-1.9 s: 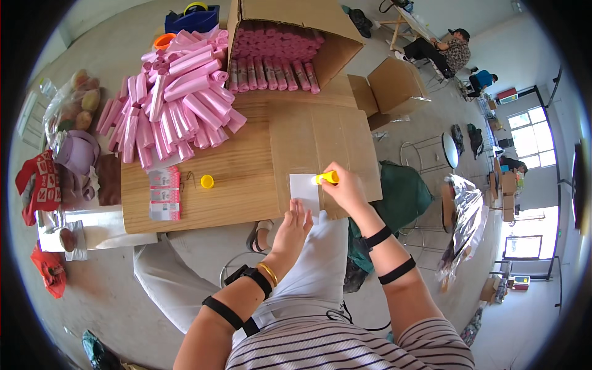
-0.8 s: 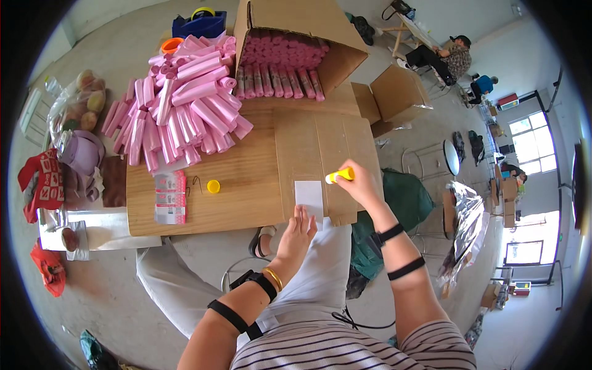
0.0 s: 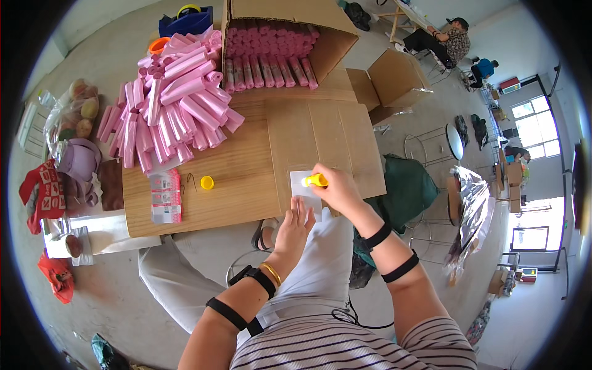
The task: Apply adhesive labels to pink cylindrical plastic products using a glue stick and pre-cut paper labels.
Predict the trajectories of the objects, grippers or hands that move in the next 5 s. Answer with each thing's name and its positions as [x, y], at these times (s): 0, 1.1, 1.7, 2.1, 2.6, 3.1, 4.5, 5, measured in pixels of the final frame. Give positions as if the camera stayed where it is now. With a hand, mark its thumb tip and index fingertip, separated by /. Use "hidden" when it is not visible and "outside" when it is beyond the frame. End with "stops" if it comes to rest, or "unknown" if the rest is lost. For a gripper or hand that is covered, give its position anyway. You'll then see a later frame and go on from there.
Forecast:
yellow glue stick: [315, 180] [313, 177] [321, 155] [261, 144] [253, 146] [248, 149] stops
pink plastic roll: hidden hidden hidden hidden hidden hidden [277, 311] [287, 301]
left hand: [300, 228]/[308, 208] [301, 226]/[308, 208] [302, 226]/[310, 207] [304, 222]/[302, 200] [305, 226]/[305, 209] [282, 248]/[278, 225] [262, 315]/[251, 293] [285, 307]/[265, 297]
right hand: [312, 185]/[317, 177] [311, 181]/[318, 171] [318, 154]/[323, 151] [259, 155]/[259, 146] [246, 158]/[253, 141] [209, 145]/[209, 130] [307, 314]/[298, 292] [316, 300]/[299, 288]

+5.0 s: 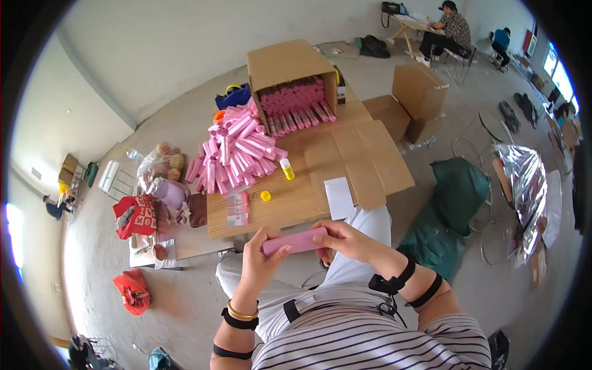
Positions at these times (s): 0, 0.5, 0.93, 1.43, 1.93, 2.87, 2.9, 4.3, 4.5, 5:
white-backed printed paper label: [339, 198] [339, 198] [339, 198] [339, 198] [336, 193] [226, 237] [220, 239] [217, 298] [222, 298] [226, 297]
pink plastic roll: [295, 242] [313, 233] [323, 226] [370, 212] [383, 203] [239, 251] [234, 252] [221, 293] [225, 294] [229, 293]
left hand: [290, 243]/[282, 241] [296, 231]/[299, 239] [317, 231]/[316, 224] [331, 224]/[331, 227] [337, 194]/[334, 193] [238, 262]/[239, 254] [233, 263]/[234, 256] [211, 298]/[213, 293] [213, 299]/[214, 292] [217, 298]/[219, 293]
right hand: [314, 241]/[308, 238] [331, 237]/[328, 221] [342, 227]/[339, 219] [380, 217]/[376, 210] [393, 208]/[390, 202] [254, 244]/[255, 237] [249, 246]/[250, 239] [233, 287]/[223, 285] [237, 287]/[223, 284] [243, 283]/[229, 284]

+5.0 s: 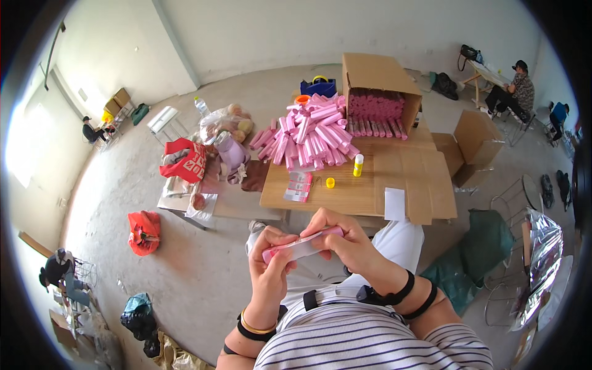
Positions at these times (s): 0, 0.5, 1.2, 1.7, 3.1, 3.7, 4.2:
white-backed printed paper label: [302, 247] [305, 249] [319, 250] [317, 251] [314, 239] [308, 234] [306, 216]
pink plastic roll: [302, 245] [307, 245] [320, 247] [318, 248] [314, 238] [309, 234] [306, 216]
left hand: [288, 247]/[291, 243] [291, 247]/[294, 244] [305, 249]/[310, 248] [306, 251]/[308, 248] [300, 239]/[300, 238] [284, 230]/[274, 221] [284, 203]/[271, 191]
right hand: [320, 239]/[307, 236] [325, 247]/[313, 243] [339, 253]/[326, 244] [340, 249]/[328, 243] [328, 241]/[320, 231] [323, 245]/[324, 229] [319, 229]/[329, 215]

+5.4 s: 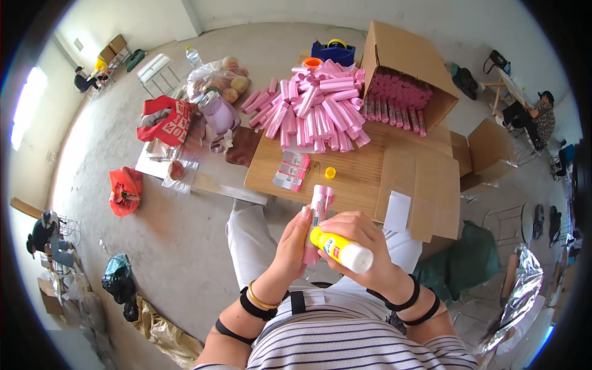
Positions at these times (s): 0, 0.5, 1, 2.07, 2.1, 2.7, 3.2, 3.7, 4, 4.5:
yellow glue stick: [340, 250] [373, 262] [370, 171] [365, 167] stops
white-backed printed paper label: [318, 218] [310, 244] [301, 231] [333, 212] [333, 213] [519, 221] [412, 178] [415, 124] [413, 122] [420, 123]
pink plastic roll: [317, 223] [310, 246] [301, 233] [333, 212] [333, 213] [518, 222] [412, 178] [415, 124] [413, 122] [420, 123]
left hand: [301, 207]/[325, 201] [297, 230]/[326, 233] [284, 215]/[318, 206] [331, 232]/[319, 198] [331, 236]/[319, 201] [287, 229]/[285, 215] [304, 219]/[306, 213] [292, 192]/[293, 187] [273, 140]/[269, 131] [276, 128]/[273, 127]
right hand: [326, 252]/[326, 227] [344, 249]/[352, 224] [362, 179]/[367, 170] [335, 220]/[328, 210] [335, 224]/[328, 211] [461, 230]/[463, 221] [414, 171]/[406, 175] [410, 125]/[417, 121] [412, 119]/[417, 116] [417, 173]/[414, 173]

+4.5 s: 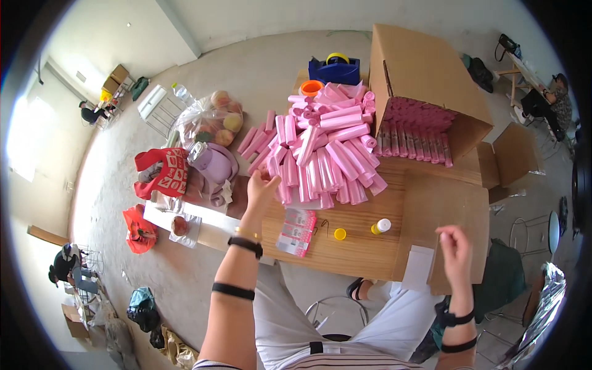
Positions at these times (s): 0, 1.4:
pink plastic roll: [260, 162] outside
left hand: [277, 179]/[274, 176] outside
right hand: [443, 233]/[439, 233] outside

